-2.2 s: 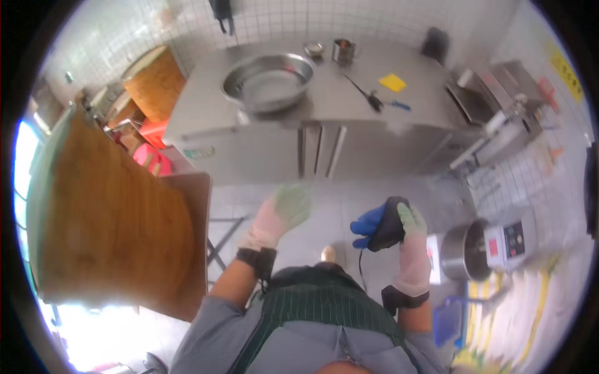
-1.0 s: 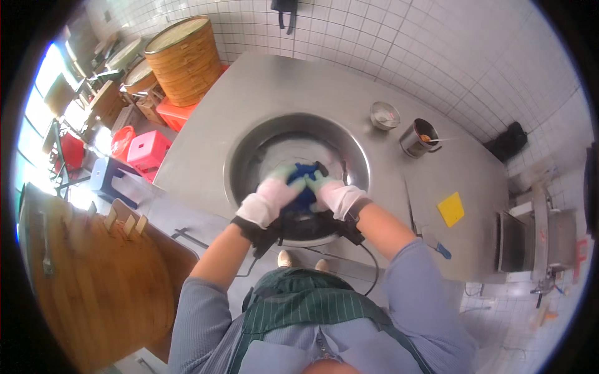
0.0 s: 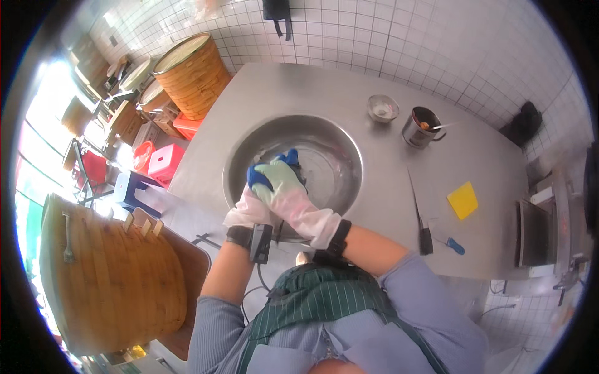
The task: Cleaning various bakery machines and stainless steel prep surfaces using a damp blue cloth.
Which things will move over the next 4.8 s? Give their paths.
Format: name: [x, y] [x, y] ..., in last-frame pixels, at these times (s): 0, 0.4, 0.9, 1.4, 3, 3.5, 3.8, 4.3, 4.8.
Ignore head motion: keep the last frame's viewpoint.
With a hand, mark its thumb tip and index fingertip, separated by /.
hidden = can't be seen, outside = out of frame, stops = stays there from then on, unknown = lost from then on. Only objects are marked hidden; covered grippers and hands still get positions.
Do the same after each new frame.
blue and dark gray cloth: [276, 170] [288, 178] [291, 198] [260, 184] [306, 188] [290, 183] [299, 193] [273, 136] [280, 181]
left hand: [272, 177]/[281, 171] [280, 186]/[281, 177] [281, 191]/[280, 184] [263, 182]/[275, 172] [263, 201]/[266, 198] [271, 196]/[270, 178] [281, 198]/[266, 171] [282, 167]/[296, 166] [277, 162]/[293, 160]
right hand: [257, 184]/[258, 174] [295, 165]/[295, 164] [315, 206]/[303, 183] [255, 190]/[252, 179] [335, 165]/[334, 162] [305, 209]/[299, 187] [310, 185]/[299, 177] [276, 121]/[278, 108] [286, 180]/[287, 161]

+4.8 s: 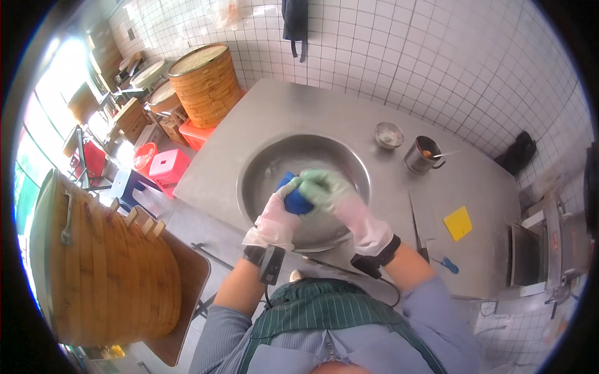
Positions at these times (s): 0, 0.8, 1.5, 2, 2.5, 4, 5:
blue and dark gray cloth: [296, 194] [310, 191] [316, 167] [302, 175] [308, 187] [300, 187] [436, 251]
left hand: [293, 176]/[308, 176] [318, 209]/[323, 204] [314, 184]/[316, 178] [309, 180]/[305, 169] [309, 183]/[312, 172] [308, 224]/[315, 222] [442, 222]/[450, 227]
right hand: [304, 193]/[304, 175] [299, 166]/[295, 160] [311, 151]/[313, 146] [307, 165]/[310, 153] [314, 168]/[309, 170] [321, 205]/[303, 185] [449, 270]/[459, 252]

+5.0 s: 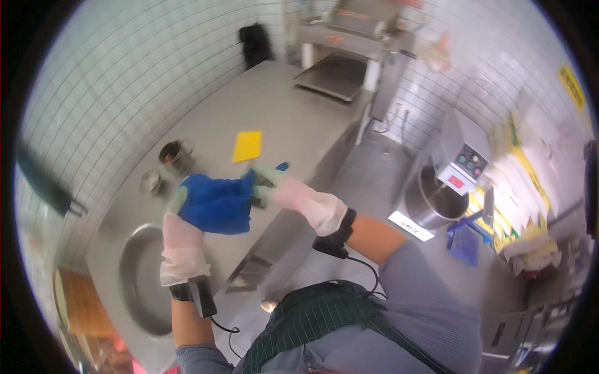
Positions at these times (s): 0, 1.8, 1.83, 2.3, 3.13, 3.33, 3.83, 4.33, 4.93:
blue and dark gray cloth: [220, 202] [394, 41] [396, 41] [404, 38] [399, 12] [385, 20] [340, 12] [342, 3] [337, 13]
left hand: [188, 192]/[201, 182] [311, 97]/[308, 99] [307, 99]/[305, 101] [319, 112]/[316, 116] [326, 124]/[324, 126] [324, 107]/[325, 110] [332, 97]/[333, 100] [328, 96]/[331, 97] [324, 81]/[327, 84]
right hand: [249, 191]/[242, 172] [403, 45]/[401, 38] [403, 43]/[402, 38] [409, 39]/[410, 38] [392, 11]/[394, 8] [382, 10]/[384, 12] [346, 21]/[339, 17] outside [339, 7]/[337, 6]

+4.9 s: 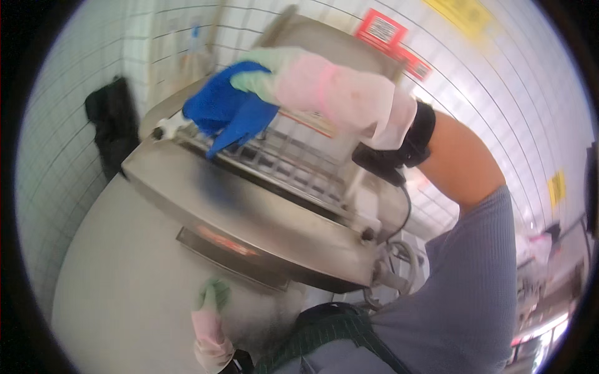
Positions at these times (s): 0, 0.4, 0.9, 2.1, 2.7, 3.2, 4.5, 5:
blue and dark gray cloth: [231, 108] [389, 137] [421, 131] [286, 250] [234, 278] [234, 219] [244, 256] [232, 289]
rectangular metal machine tray: [232, 262] [232, 262] [232, 262] [232, 262] [232, 262] [232, 262] [232, 251] [226, 280]
left hand: [210, 287]/[216, 281] [226, 292]/[230, 284] [228, 304]/[229, 297] [228, 317]/[231, 304] [212, 312]/[213, 295] [209, 308]/[218, 297] [244, 289]/[242, 273] [230, 322]/[231, 311]
right hand: [241, 85]/[237, 76] [412, 95]/[404, 85] [443, 115]/[443, 112] [309, 267]/[285, 250] [247, 246]/[252, 245] [232, 220]/[251, 200] [260, 288]/[250, 276] [247, 323]/[234, 314]

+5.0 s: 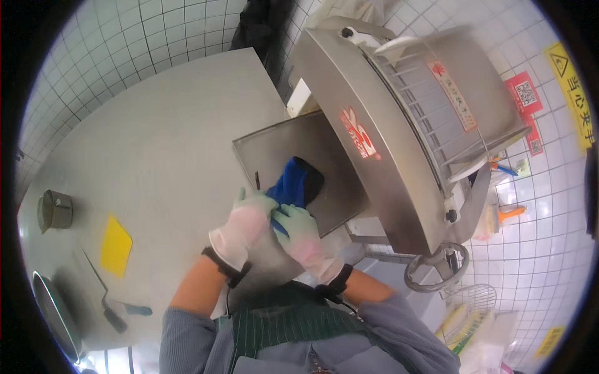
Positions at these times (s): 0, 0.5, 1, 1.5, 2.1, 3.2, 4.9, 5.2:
blue and dark gray cloth: [295, 189] [325, 127] [391, 152] [325, 198] [283, 192] [295, 218] [269, 170] [325, 242]
rectangular metal machine tray: [299, 176] [298, 176] [292, 164] [293, 170] [298, 178] [334, 160] stops
left hand: [265, 214]/[273, 207] [262, 219]/[271, 203] [260, 217]/[271, 204] [257, 207]/[256, 192] [254, 222]/[258, 214] [214, 217]/[216, 204] [164, 270]/[160, 252] [169, 262]/[164, 246]
right hand: [280, 226]/[276, 211] [322, 137]/[319, 123] [384, 172]/[389, 166] [320, 214]/[319, 208] [291, 194]/[290, 184] [273, 233]/[286, 210] [264, 183]/[260, 165] [322, 265]/[322, 251]

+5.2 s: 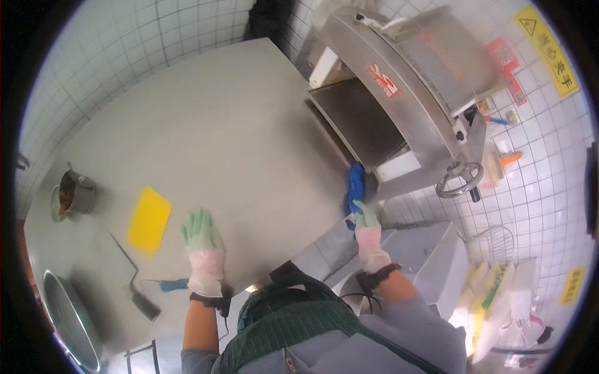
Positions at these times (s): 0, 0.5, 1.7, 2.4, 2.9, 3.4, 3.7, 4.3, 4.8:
blue and dark gray cloth: [358, 192] [243, 194] [160, 98] [238, 63] [265, 114] [238, 236] [200, 164] [165, 96] [198, 161]
left hand: [210, 229]/[204, 213] [214, 230]/[206, 213] [215, 250]/[208, 232] [212, 252]/[205, 238] [213, 231]/[208, 214] [199, 257]/[193, 242] [179, 284]/[169, 272] [186, 293]/[177, 289] [179, 282]/[169, 272]
right hand: [359, 214]/[357, 201] [257, 196]/[248, 170] [169, 91]/[164, 89] [247, 54]/[241, 49] [276, 109]/[269, 99] [251, 253]/[237, 233] [203, 160]/[189, 151] [159, 80]/[155, 72] [199, 170]/[188, 151]

